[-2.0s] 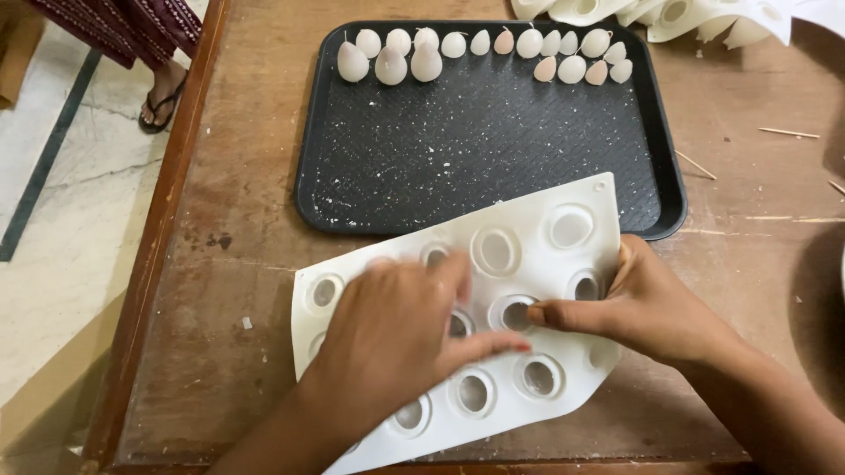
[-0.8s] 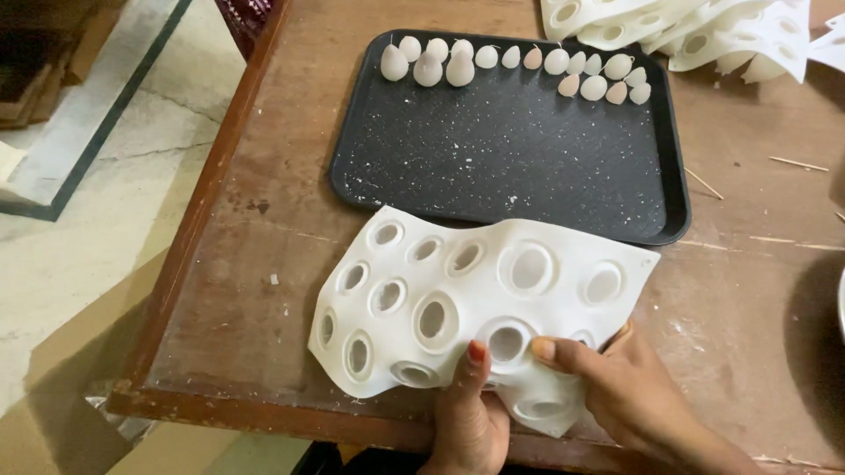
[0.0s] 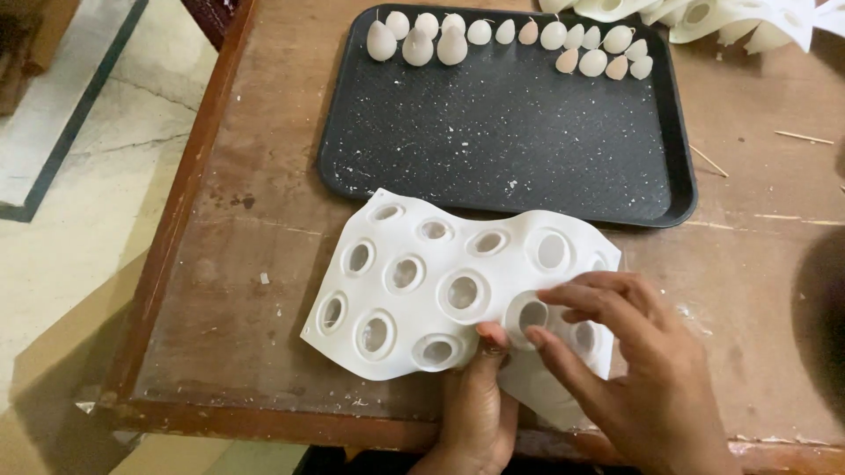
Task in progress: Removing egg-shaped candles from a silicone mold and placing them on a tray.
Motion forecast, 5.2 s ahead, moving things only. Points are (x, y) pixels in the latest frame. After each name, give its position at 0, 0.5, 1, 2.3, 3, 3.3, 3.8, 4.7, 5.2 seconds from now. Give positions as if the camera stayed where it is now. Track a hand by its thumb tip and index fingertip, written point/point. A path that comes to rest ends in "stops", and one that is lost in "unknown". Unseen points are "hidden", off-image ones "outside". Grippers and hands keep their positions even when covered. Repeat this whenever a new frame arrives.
left hand: (489, 333)/(494, 305) (486, 329)/(491, 299) (499, 335)/(496, 300) (492, 322)/(488, 289) stops
right hand: (546, 336)/(559, 296) (526, 350)/(549, 296) (529, 355)/(548, 293) (527, 377)/(524, 302) (529, 364)/(535, 302) (525, 367)/(524, 304) (533, 348)/(549, 297) (522, 334)/(548, 296) (523, 338)/(550, 325)

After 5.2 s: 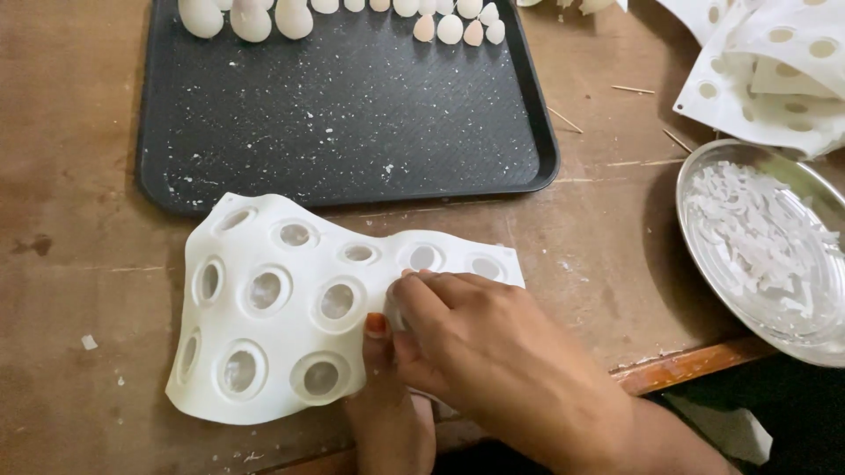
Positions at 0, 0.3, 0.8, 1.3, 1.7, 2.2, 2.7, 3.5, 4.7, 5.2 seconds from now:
white silicone mold: (333, 309) (333, 306) (330, 307) (323, 310) (323, 302) (321, 305) (340, 305) (343, 309) (345, 314) (351, 313)
left hand: (381, 321)/(382, 298) (374, 322)/(378, 304) (359, 326)/(371, 305) (344, 321)/(368, 299) (355, 327)/(369, 302) (354, 323)/(374, 292) (364, 324)/(373, 289) (361, 321)/(369, 289) (382, 325)/(366, 288) (387, 322)/(379, 294)
right hand: (398, 342)/(425, 319) (400, 345)/(421, 316) (385, 355)/(411, 323) (387, 375)/(374, 316) (387, 365)/(373, 316) (397, 354)/(420, 323) (451, 288)/(435, 261) (449, 291)/(401, 284) (413, 297)/(399, 276) (423, 283)/(400, 287)

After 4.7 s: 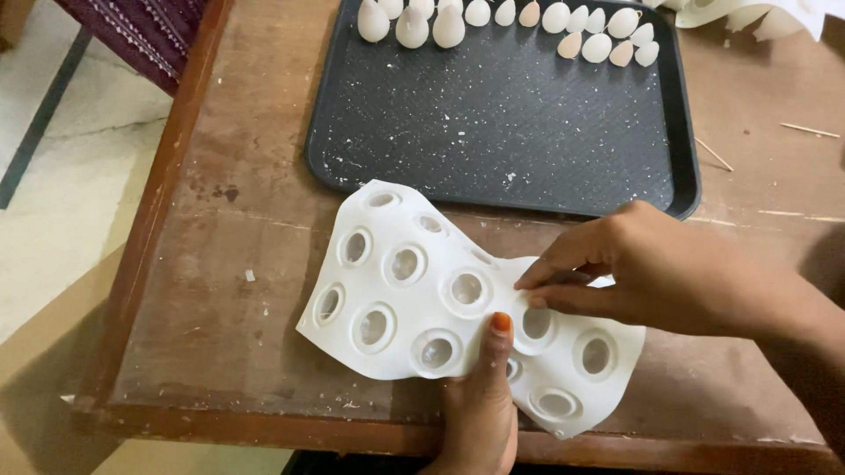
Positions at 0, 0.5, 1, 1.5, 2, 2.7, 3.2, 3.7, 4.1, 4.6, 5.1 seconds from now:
white silicone mold: (465, 303) (468, 304) (468, 303) (467, 295) (472, 293) (475, 285) (479, 280) (449, 277) (440, 275) (478, 285) (474, 284)
left hand: (502, 322)/(483, 284) (504, 321)/(493, 293) (497, 322)/(492, 291) (484, 318)/(481, 290) (484, 315)/(489, 287) (473, 317)/(479, 279) (507, 329)/(487, 283) (487, 328)/(503, 311) (487, 341)/(501, 331) (519, 322)/(507, 289) (510, 323)/(493, 285)
right hand: (538, 304)/(524, 280) (546, 293)/(521, 291) (558, 265)/(521, 282) (657, 243)/(637, 236) (823, 310)/(803, 294) (586, 349)/(570, 319) (571, 365)/(570, 320) (565, 411)/(566, 273) (529, 391)/(541, 270) (619, 347)/(603, 290) (553, 308)/(548, 249)

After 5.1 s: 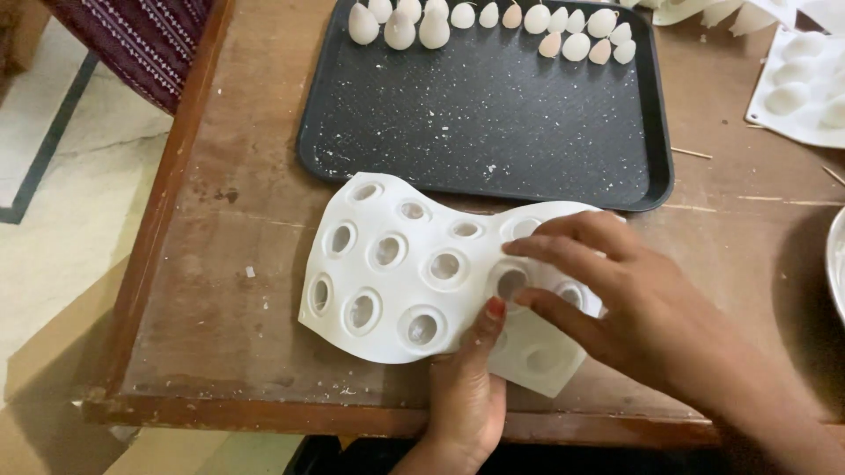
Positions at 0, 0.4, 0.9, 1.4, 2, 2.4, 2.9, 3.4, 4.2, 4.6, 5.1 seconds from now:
white silicone mold: (456, 277) (452, 274) (457, 276) (445, 283) (466, 286) (450, 289) (446, 289) (436, 281) (433, 278) (439, 290) (427, 288)
left hand: (489, 313)/(479, 279) (489, 311)/(485, 276) (483, 304)/(475, 269) (464, 304)/(460, 273) (470, 310)/(491, 287) (485, 305)/(479, 290) (458, 305)/(465, 284) (441, 303)/(437, 275) (427, 300)/(419, 276) (477, 319)/(475, 306) (446, 308)/(451, 293)
right hand: (528, 296)/(521, 241) (522, 287)/(517, 268) (720, 249)/(731, 243) (518, 309)/(537, 232) (536, 302)/(504, 251) (509, 330)/(498, 307) (506, 294)/(494, 284) (508, 289)/(496, 293) (511, 296)/(496, 289) (510, 327)/(500, 321) (505, 328)/(498, 333)

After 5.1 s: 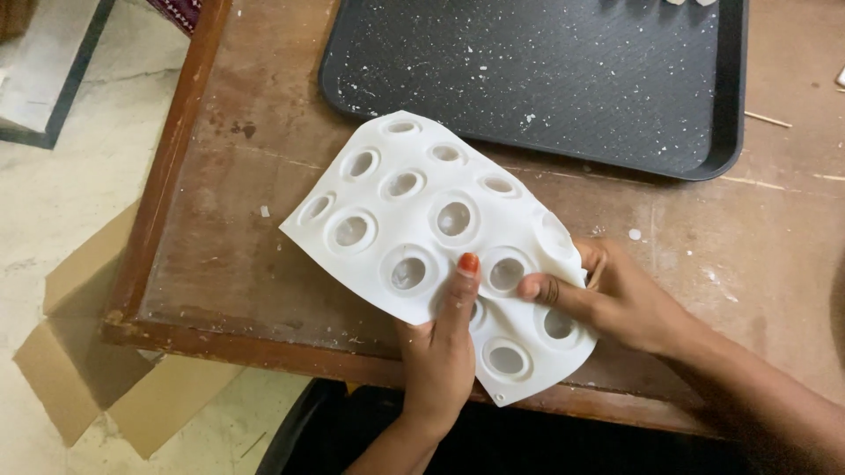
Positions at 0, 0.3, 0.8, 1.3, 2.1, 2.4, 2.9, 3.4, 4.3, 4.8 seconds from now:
white silicone mold: (449, 245) (457, 237) (415, 241) (407, 251) (435, 160) (449, 155) (458, 142) (464, 176) (456, 141) (459, 139)
left hand: (469, 267)/(474, 253) (462, 257)/(459, 229) (395, 285)/(400, 296) (357, 352)/(334, 354) (351, 104)/(345, 80) (363, 109)/(302, 43) (415, 250)/(419, 232) (422, 294)/(435, 227) (421, 235)/(506, 271) (443, 235)/(490, 254)
right hand: (530, 294)/(521, 298) (527, 271)/(522, 285) (527, 291)/(531, 263) (586, 297)/(589, 252) (511, 146)/(515, 126) (531, 142)/(552, 94) (525, 249)/(528, 219) (539, 237)/(553, 179) (539, 242)/(523, 252) (570, 208)/(514, 269)

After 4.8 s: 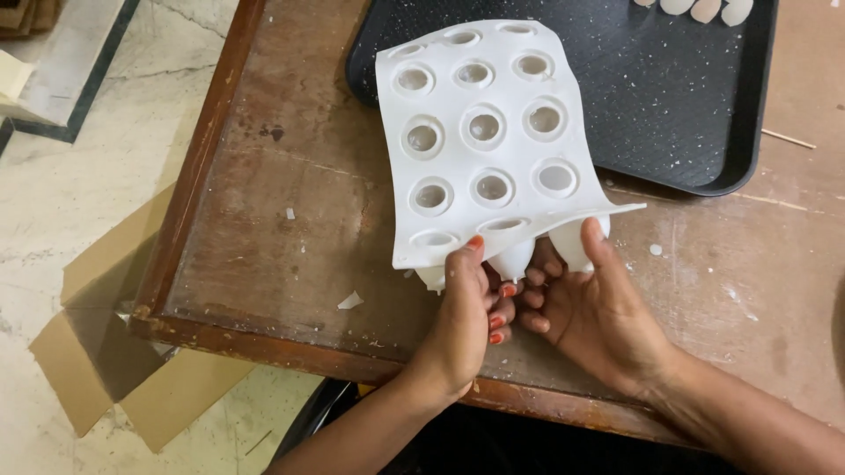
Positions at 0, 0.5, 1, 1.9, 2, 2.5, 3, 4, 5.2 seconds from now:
white silicone mold: (488, 148) (483, 151) (478, 145) (498, 165) (500, 166) (495, 172) stops
white egg-shaped candle: hidden hidden hidden (526, 258) (525, 257) (523, 262) (527, 259) (535, 266) (541, 271)
left hand: (469, 242)/(514, 262) (464, 244)/(509, 261) (456, 224)/(509, 252) (537, 270)/(525, 260) (556, 276)/(529, 265) (495, 253)/(512, 251) (482, 244)/(511, 272) (483, 250)/(520, 268) (504, 262)/(524, 278)
right hand: (599, 219)/(539, 277) (604, 246)/(554, 287) (579, 310)/(549, 315) (551, 253)/(518, 273) (551, 271)/(531, 249) (557, 260)/(523, 258) (580, 253)/(524, 288) (566, 259)/(527, 300) (540, 275)/(540, 314)

